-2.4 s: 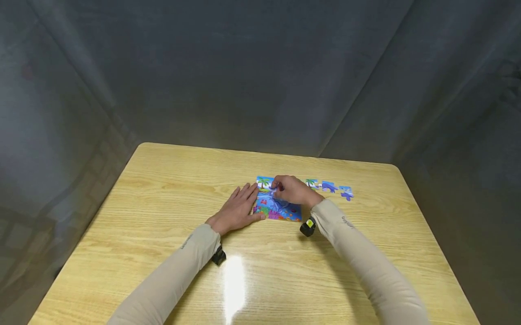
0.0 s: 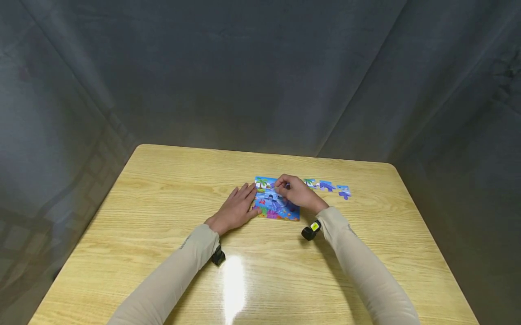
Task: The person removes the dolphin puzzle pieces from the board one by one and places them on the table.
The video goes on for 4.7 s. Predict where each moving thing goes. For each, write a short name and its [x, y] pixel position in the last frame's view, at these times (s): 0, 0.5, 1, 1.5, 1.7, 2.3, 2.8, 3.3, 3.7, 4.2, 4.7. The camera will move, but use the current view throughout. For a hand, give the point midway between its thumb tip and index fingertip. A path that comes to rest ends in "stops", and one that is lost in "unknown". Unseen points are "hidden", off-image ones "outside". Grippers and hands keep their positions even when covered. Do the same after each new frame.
blue water edge puzzle piece: [271, 194] [283, 194] [299, 197] [313, 199] [314, 199] [314, 198] [313, 198] [308, 201] hidden hidden hidden
right hand: [278, 189] [292, 190] [308, 192] [322, 195] [323, 196] [321, 196] [321, 195] [308, 195] [287, 197] [280, 199] [280, 198]

